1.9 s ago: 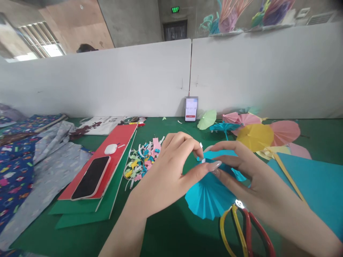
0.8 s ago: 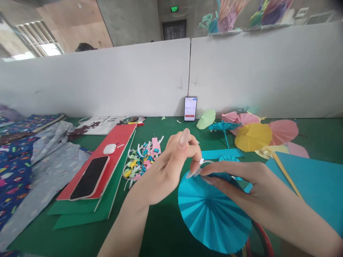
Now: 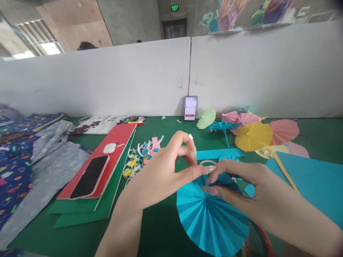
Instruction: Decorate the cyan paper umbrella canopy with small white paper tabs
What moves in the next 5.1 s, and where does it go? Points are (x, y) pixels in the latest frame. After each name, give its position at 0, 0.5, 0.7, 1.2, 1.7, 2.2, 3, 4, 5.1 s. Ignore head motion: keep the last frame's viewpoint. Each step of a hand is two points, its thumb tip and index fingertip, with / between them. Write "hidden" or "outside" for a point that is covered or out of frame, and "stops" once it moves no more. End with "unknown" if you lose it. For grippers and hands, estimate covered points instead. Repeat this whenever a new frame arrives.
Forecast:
large cyan pleated paper canopy: (211, 208) (210, 200) (208, 193) (203, 194) (201, 191) (206, 182) (204, 163) (203, 167) (204, 177)
small white paper tab: (191, 136) (189, 129) (190, 154) (201, 169) hidden hidden hidden (200, 144) (202, 152)
left hand: (206, 165)/(194, 154) (193, 151)/(198, 141) (180, 141)/(195, 168) (205, 155)/(196, 180) (208, 163)/(194, 182) (202, 147)/(194, 166) (197, 157)/(198, 159) (198, 151)/(198, 158) (197, 159)/(202, 166)
right hand: (205, 184)/(207, 186) (208, 172)/(213, 170) (207, 172)/(204, 171) (205, 173)/(190, 172) (207, 173)/(197, 180) (211, 166)/(197, 164) (218, 161)/(197, 146) (220, 165)/(195, 144) (213, 162)/(196, 147)

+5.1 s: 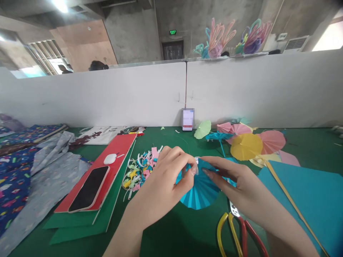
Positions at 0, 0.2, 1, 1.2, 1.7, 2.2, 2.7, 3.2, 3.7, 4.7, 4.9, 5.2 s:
large cyan pleated paper canopy: (198, 183) (198, 187) (199, 188) (200, 186) (201, 183) (202, 191) (203, 198) (201, 198) (173, 200) (167, 195) stops
left hand: (192, 167)/(197, 173) (195, 171)/(198, 177) (193, 171)/(195, 178) (193, 170)/(194, 176) (195, 168)/(193, 174) (198, 168)/(192, 167) (199, 167)/(198, 177) (199, 171)/(195, 179) (182, 184)/(175, 189) (221, 192)/(215, 186) (238, 189)/(232, 181) (240, 189)/(236, 180)
right hand: (206, 170)/(192, 157) (205, 173)/(192, 160) (204, 175)/(192, 162) (205, 175)/(191, 163) (209, 174)/(194, 164) (212, 177)/(203, 146) (210, 179)/(202, 148) (209, 180)/(199, 150) (223, 169)/(221, 165) (240, 166)/(237, 162) unknown

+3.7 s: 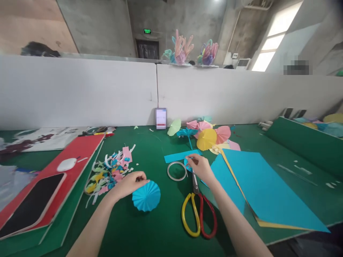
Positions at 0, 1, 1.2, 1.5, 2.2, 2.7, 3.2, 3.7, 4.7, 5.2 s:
large cyan pleated paper canopy: (146, 196) (139, 193) stops
red and yellow handled scissors: (197, 198) (197, 198) (197, 198) (197, 198) (197, 198) (195, 207) (191, 187) (179, 157) (172, 155) (171, 155)
left hand: (151, 177)/(146, 183) (185, 177)/(181, 174) (199, 173)/(195, 167) (201, 173)/(199, 167) (195, 171)/(191, 167) (197, 194)/(191, 192) (187, 184)/(183, 178) (175, 158)/(176, 169) (169, 159)/(167, 174) (166, 159)/(164, 173)
right hand: (186, 158)/(185, 155) (200, 154)/(199, 151) unknown

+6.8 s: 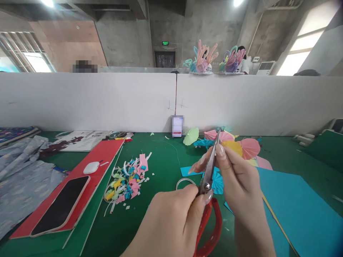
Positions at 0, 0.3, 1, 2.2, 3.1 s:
left hand: (198, 195)/(192, 222) (199, 192)/(194, 221) (197, 194)/(189, 221) (199, 193)/(195, 215) (204, 196)/(203, 219)
right hand: (216, 150)/(198, 160) (213, 155)/(197, 154) (212, 152)/(193, 162) (218, 146)/(198, 157) (222, 146)/(210, 165)

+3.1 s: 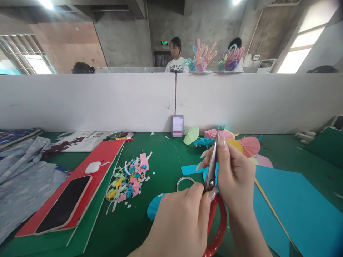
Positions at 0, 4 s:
red and yellow handled scissors: (210, 191) (208, 229)
left hand: (203, 193)/(202, 215) (214, 209)/(212, 204)
right hand: (220, 144)/(209, 162) (162, 164)/(160, 156)

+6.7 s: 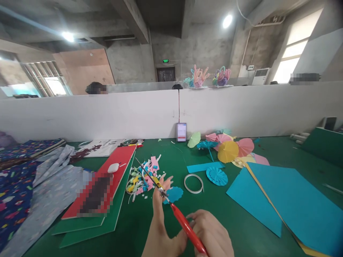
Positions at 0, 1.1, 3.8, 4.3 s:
red and yellow handled scissors: (166, 198) (151, 188) (164, 150) (166, 151)
thin roll of white tape: (193, 183) (192, 183) (173, 159) (174, 162)
left hand: (182, 218)/(161, 190) (152, 199)/(170, 186) (164, 150)/(168, 147) (160, 148)/(165, 146)
right hand: (201, 250)/(191, 251) (190, 189)/(189, 183) (173, 164)/(167, 155) (174, 170)/(168, 160)

